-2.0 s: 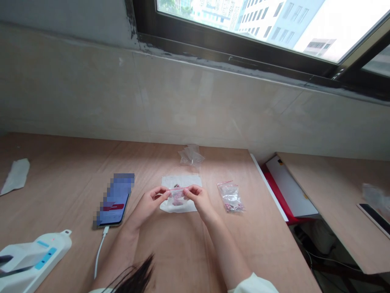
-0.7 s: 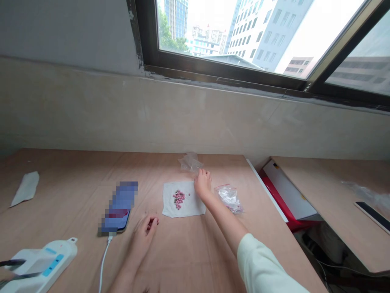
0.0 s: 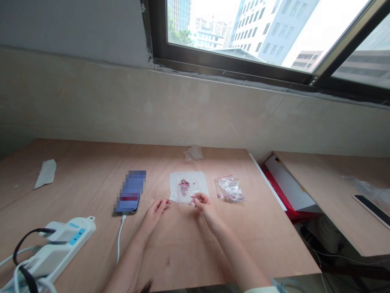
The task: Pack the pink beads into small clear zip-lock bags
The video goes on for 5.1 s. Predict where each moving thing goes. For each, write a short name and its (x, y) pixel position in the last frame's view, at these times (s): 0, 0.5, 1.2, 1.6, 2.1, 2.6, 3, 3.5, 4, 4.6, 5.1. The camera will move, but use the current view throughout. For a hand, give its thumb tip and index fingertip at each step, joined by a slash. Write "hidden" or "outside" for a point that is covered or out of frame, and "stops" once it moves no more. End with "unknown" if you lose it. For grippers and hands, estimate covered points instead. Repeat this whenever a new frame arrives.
small clear zip-lock bag: (188, 190) (187, 192) (182, 192) (180, 187) (179, 181) (161, 181) (169, 184) (173, 185) stops
left hand: (167, 201)/(171, 202) (181, 195)/(181, 193) (184, 192)/(183, 195) (174, 183)/(173, 186) (181, 188)/(183, 170) (166, 185)/(164, 176) (173, 189)/(173, 178) (177, 189)/(176, 181) stops
right hand: (194, 199)/(192, 197) (196, 192)/(194, 190) (182, 189)/(185, 193) (187, 184)/(188, 187) (186, 177)/(186, 180) (173, 196)/(171, 198) (189, 179)/(187, 177) (191, 182)/(189, 183) (192, 186)/(190, 187) stops

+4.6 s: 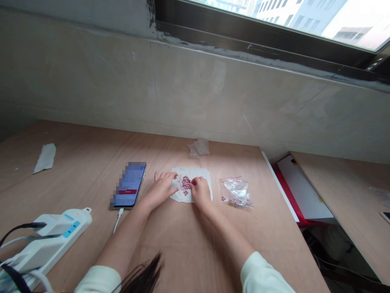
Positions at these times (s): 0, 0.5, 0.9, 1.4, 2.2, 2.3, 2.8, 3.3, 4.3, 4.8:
left hand: (178, 188)/(179, 179) (178, 188)/(179, 179) (177, 189)/(178, 179) (177, 192)/(180, 182) (175, 191)/(177, 181) (177, 191)/(178, 180) (178, 185)/(177, 172) (181, 191)/(181, 178) (162, 180)/(165, 179) (161, 179)/(165, 177)
right hand: (193, 184)/(190, 184) (192, 184)/(189, 184) (190, 188)/(189, 186) (189, 186)/(188, 187) (188, 182)/(186, 182) (185, 182)/(183, 182) (192, 189)/(192, 183) (198, 188)/(196, 189) (188, 175)/(185, 173) (188, 180)/(186, 180)

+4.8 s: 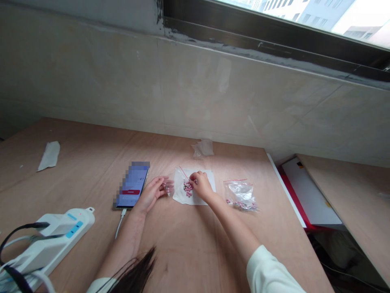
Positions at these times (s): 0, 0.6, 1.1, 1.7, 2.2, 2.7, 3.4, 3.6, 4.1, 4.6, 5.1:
small clear zip-lock bag: (176, 182) (179, 184) (177, 187) (182, 189) (180, 185) (182, 186) (192, 192) (193, 199) stops
left hand: (165, 180)/(169, 178) (168, 182)/(171, 181) (167, 185)/(169, 184) (173, 187)/(175, 186) (168, 184)/(173, 183) (171, 185)/(176, 184) (183, 197)/(184, 191) (186, 188)/(186, 187) (189, 192)/(189, 192) (194, 193)/(192, 197) (196, 191)/(194, 195)
right hand: (192, 181)/(189, 181) (198, 179)/(196, 179) (201, 187)/(198, 185) (195, 183)/(191, 181) (197, 184)/(193, 184) (199, 180)/(197, 181) (202, 185)/(201, 187) (202, 189)/(201, 191) (203, 188)/(203, 191) (198, 189)/(198, 192) (198, 189)/(201, 192)

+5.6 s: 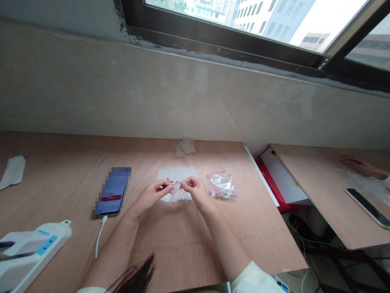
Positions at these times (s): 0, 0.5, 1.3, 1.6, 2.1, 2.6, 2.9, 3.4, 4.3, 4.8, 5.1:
small clear zip-lock bag: (177, 192) (217, 183) (219, 185) stops
small clear zip-lock bag: hidden hidden (186, 147) (181, 162) (168, 189) (164, 191) (161, 191) (157, 188) stops
left hand: (174, 186)/(173, 192) (161, 189)/(162, 190) (155, 197)/(157, 202) (154, 188)/(158, 186) (167, 192)/(161, 195) (169, 197)/(158, 198) (157, 188)/(158, 186) (162, 195)/(162, 180) (166, 196)/(163, 183) stops
right hand: (182, 182)/(184, 186) (218, 181)/(219, 179) (193, 149)/(190, 150) (190, 160)/(187, 161) (174, 186)/(177, 189) (166, 192)/(167, 198) (169, 193)/(170, 198) (177, 183)/(177, 184) (178, 182)/(176, 184) (178, 184)/(176, 184) (177, 186)/(176, 186)

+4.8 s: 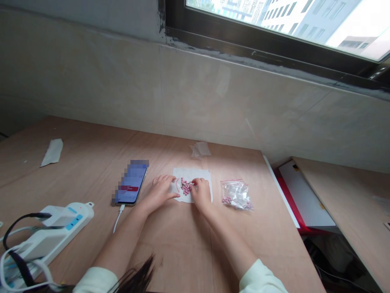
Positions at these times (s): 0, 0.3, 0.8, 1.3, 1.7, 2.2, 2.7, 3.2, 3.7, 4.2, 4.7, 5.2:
small clear zip-lock bag: (174, 186) (174, 186) (176, 186) (176, 186) (175, 186) (172, 181) (167, 180) (173, 173) (176, 173) (180, 181) stops
left hand: (179, 195)/(176, 181) (178, 195)/(176, 182) (180, 194)/(178, 181) (181, 194)/(179, 182) (180, 194)/(179, 181) (179, 188)/(175, 174) (174, 184)/(171, 173) (176, 176)/(174, 168) (181, 176)/(179, 165) (188, 190)/(185, 176) (171, 182)/(173, 180) (168, 180)/(169, 180)
right hand: (193, 185)/(191, 185) (191, 186)/(190, 187) (193, 181)/(192, 178) (188, 184)/(188, 184) (190, 185)/(189, 187) (193, 187)/(192, 184) (232, 155)/(235, 151) (246, 151)/(244, 147) (227, 148)/(226, 149) (183, 184)/(180, 184) (194, 175)/(189, 177) (193, 189)/(190, 189)

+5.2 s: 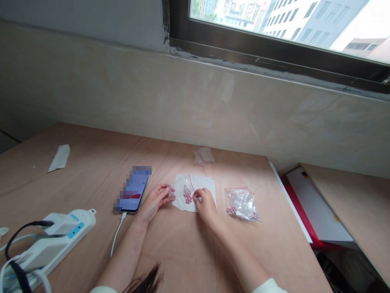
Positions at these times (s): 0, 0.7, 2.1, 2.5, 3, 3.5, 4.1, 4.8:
left hand: (171, 188)/(171, 188) (173, 190)/(174, 190) (172, 184)/(171, 184) (172, 185)/(171, 185) (176, 189)/(175, 189) (174, 195)/(174, 183) (175, 202)/(175, 188) (178, 203)/(178, 188)
right hand: (196, 197)/(192, 197) (193, 186)/(189, 185) (209, 169)/(205, 170) (205, 169)/(203, 170) (190, 186)/(189, 186) (193, 193)/(183, 190) (192, 199)/(191, 198) (195, 190)/(194, 191)

